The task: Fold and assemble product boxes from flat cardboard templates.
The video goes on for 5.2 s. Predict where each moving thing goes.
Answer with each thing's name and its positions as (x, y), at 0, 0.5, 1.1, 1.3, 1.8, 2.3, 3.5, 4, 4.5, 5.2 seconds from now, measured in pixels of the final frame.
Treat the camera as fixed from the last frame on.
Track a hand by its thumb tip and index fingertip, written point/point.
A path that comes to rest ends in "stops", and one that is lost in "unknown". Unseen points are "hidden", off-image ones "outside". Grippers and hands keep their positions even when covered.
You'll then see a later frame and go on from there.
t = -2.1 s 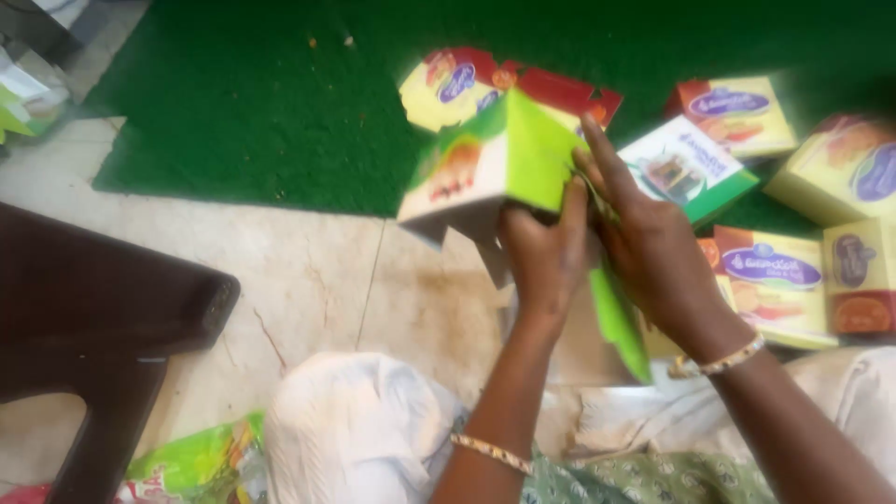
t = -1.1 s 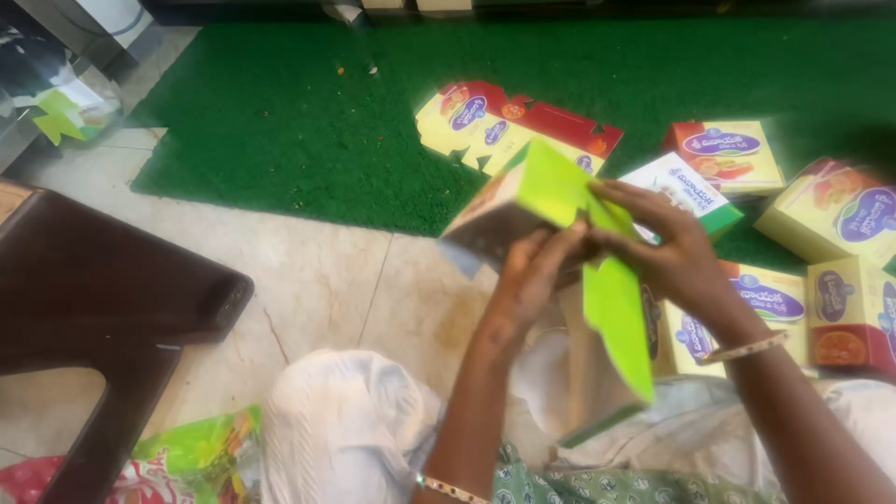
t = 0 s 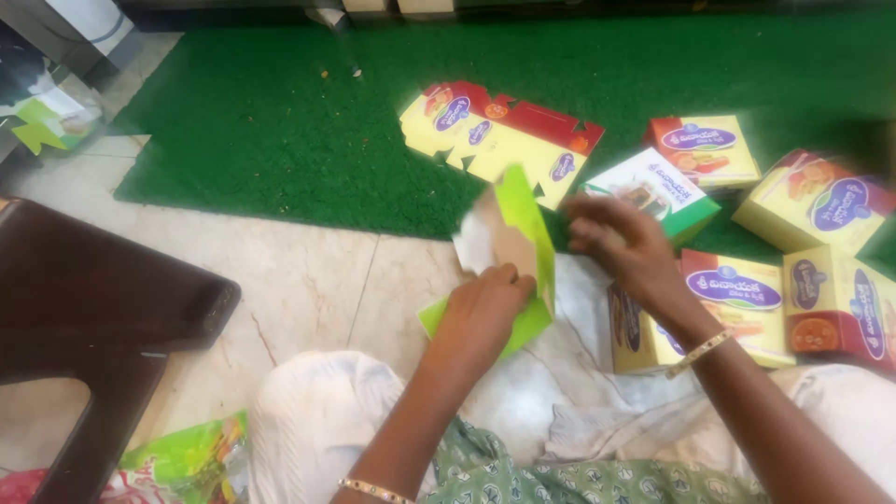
green and white cardboard box: (504, 266) (526, 304) (532, 277) (527, 278) (532, 268) (544, 241) (526, 242) (521, 247) (510, 244) (514, 252)
left hand: (519, 303)/(524, 296) (536, 323)/(541, 299) (525, 320)/(523, 297) (526, 330)/(526, 307) (527, 310)/(527, 298) (538, 283)/(543, 273) (529, 303)/(527, 285) (523, 291)/(528, 274) (516, 289)/(519, 259) (515, 290)/(513, 249)
right hand: (578, 227)/(567, 209) (541, 300)/(550, 265) (543, 288)/(558, 248) (546, 290)/(559, 247) (550, 287)/(565, 247) (560, 283)/(563, 251) (554, 291)/(551, 281) (563, 280)/(535, 259) (558, 285)/(524, 261) (536, 288)/(508, 247)

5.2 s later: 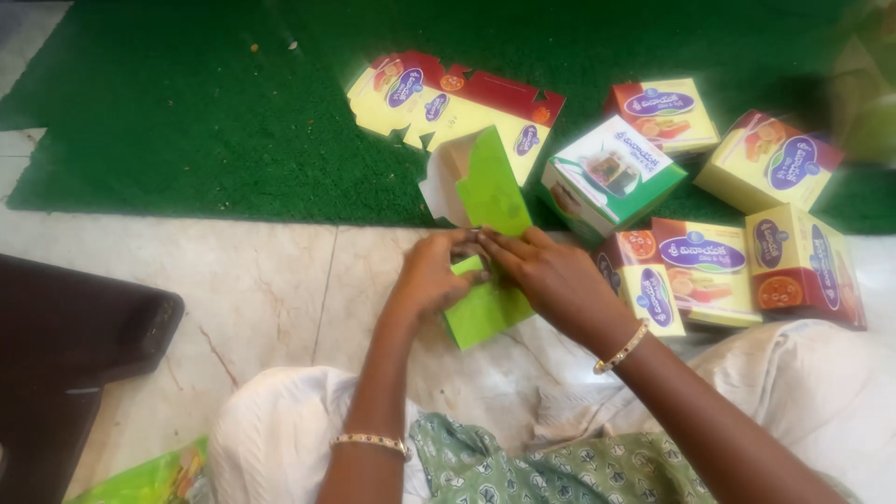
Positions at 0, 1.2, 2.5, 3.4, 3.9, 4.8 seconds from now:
green and white cardboard box: (487, 238) (518, 235) (506, 255) (485, 216) (491, 218) (485, 192)
left hand: (491, 279)/(484, 233) (490, 247)/(450, 230) (484, 314)/(483, 281) (464, 275)/(480, 238) (456, 246)/(447, 196) (474, 197)/(406, 154)
right hand: (514, 276)/(481, 233) (515, 260)/(520, 239) (519, 266)/(503, 205) (532, 233)/(552, 149) (518, 211)/(538, 158) (539, 180)/(561, 143)

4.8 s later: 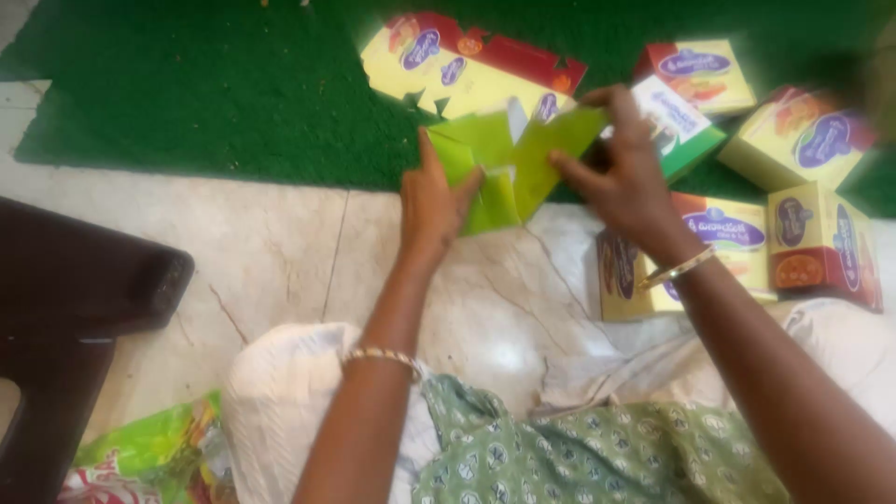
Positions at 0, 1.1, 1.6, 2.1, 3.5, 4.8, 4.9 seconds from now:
green and white cardboard box: (497, 165) (511, 192) (528, 199) (521, 211) (518, 198) (504, 157) (501, 160)
left hand: (484, 170)/(414, 124) (499, 191)/(461, 135) (529, 201)/(477, 132) (519, 241)/(484, 153) (509, 258)/(493, 166) (491, 188)/(462, 120) (485, 191)/(465, 119)
right hand: (555, 153)/(581, 114) (521, 206)/(535, 155) (532, 196)/(563, 116) (525, 206)/(539, 171) (518, 220)/(521, 154) (499, 177)/(534, 67) (502, 217)/(525, 101)

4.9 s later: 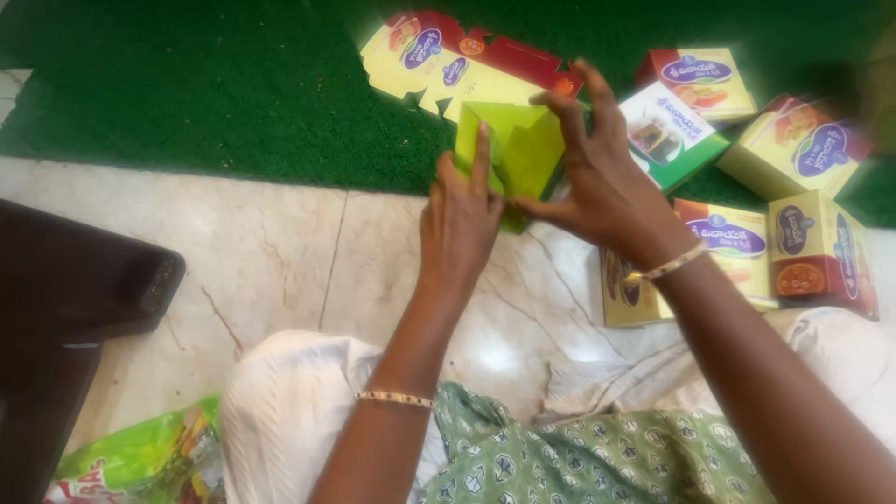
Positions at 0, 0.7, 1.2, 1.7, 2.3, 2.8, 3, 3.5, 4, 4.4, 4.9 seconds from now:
green and white cardboard box: (512, 160) (560, 197) (544, 197) (558, 223) (559, 212) (543, 218) (540, 213) (541, 214) (538, 213) (511, 206) (510, 208)
left hand: (493, 191)/(476, 118) (535, 221)/(533, 156) (525, 219)/(509, 154) (522, 240)/(494, 179) (507, 244)/(481, 180) (521, 239)/(467, 188) (516, 232)/(465, 201) (506, 194)/(471, 195) (500, 198)/(501, 205) (500, 199)/(472, 184) (511, 212)/(505, 164)
right hand: (512, 218)/(540, 101) (556, 170)/(573, 135) (538, 185)/(546, 142) (520, 222)/(503, 184) (507, 199)/(528, 153) (503, 209)/(531, 133) (504, 207)/(548, 144) (565, 162)/(568, 140) (511, 200)/(533, 148) (516, 222)/(518, 166) (515, 235)/(515, 185)

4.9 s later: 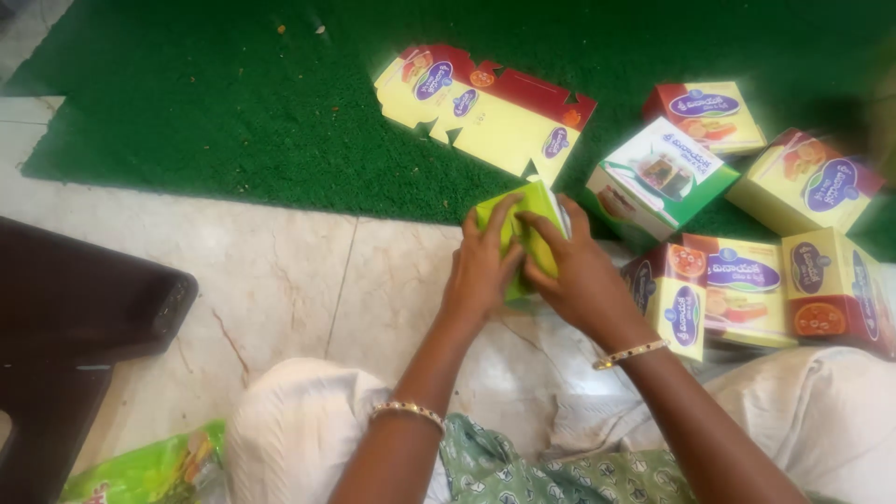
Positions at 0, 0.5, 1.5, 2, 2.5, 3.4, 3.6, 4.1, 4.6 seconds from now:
green and white cardboard box: (521, 238) (518, 238) (505, 277) (498, 284) (505, 281) (510, 278) (493, 277) (476, 274) (496, 257)
left hand: (522, 241)/(516, 194) (515, 241)/(498, 205) (489, 278)/(466, 223) (451, 289)/(460, 219) (485, 286)/(490, 217) (484, 296)/(477, 190) (441, 258)/(435, 195) (478, 291)/(462, 203) (477, 245)/(455, 196)
right hand: (526, 265)/(526, 215) (518, 267)/(513, 216) (545, 262)/(535, 223) (511, 348)/(489, 262) (532, 336)/(532, 238) (532, 356)/(555, 237) (526, 329)/(535, 247) (521, 332)/(516, 244) (562, 275)/(545, 252)

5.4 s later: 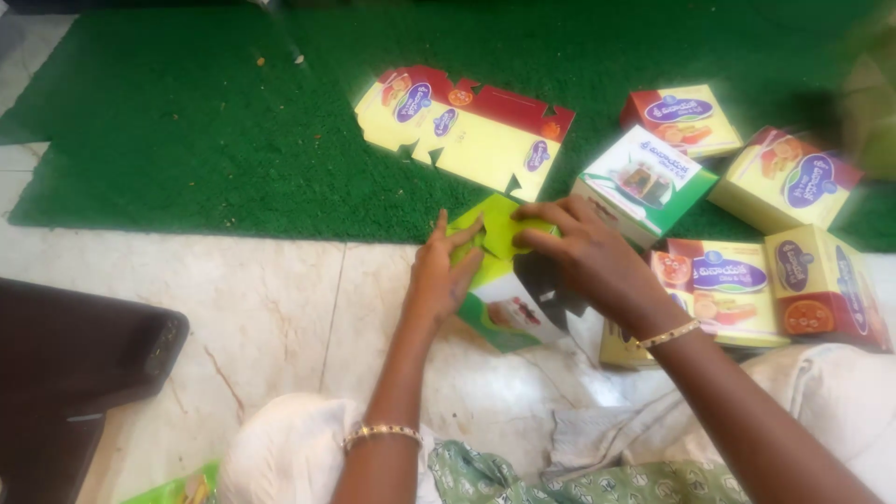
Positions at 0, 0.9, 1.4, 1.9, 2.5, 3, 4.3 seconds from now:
green and white cardboard box: (504, 274) (512, 251) (520, 258) (531, 296) (534, 284) (530, 278) (523, 264)
left hand: (487, 256)/(485, 220) (467, 223)/(472, 193) (476, 231)/(474, 209) (510, 249)/(498, 237) (522, 266)/(496, 236) (510, 261)/(486, 236) (536, 263)/(463, 238)
right hand: (545, 269)/(523, 246) (489, 267)/(479, 227) (495, 267)/(484, 192) (522, 241)/(503, 223) (525, 249)/(499, 220) (525, 249)/(502, 221) (521, 240)/(498, 218)

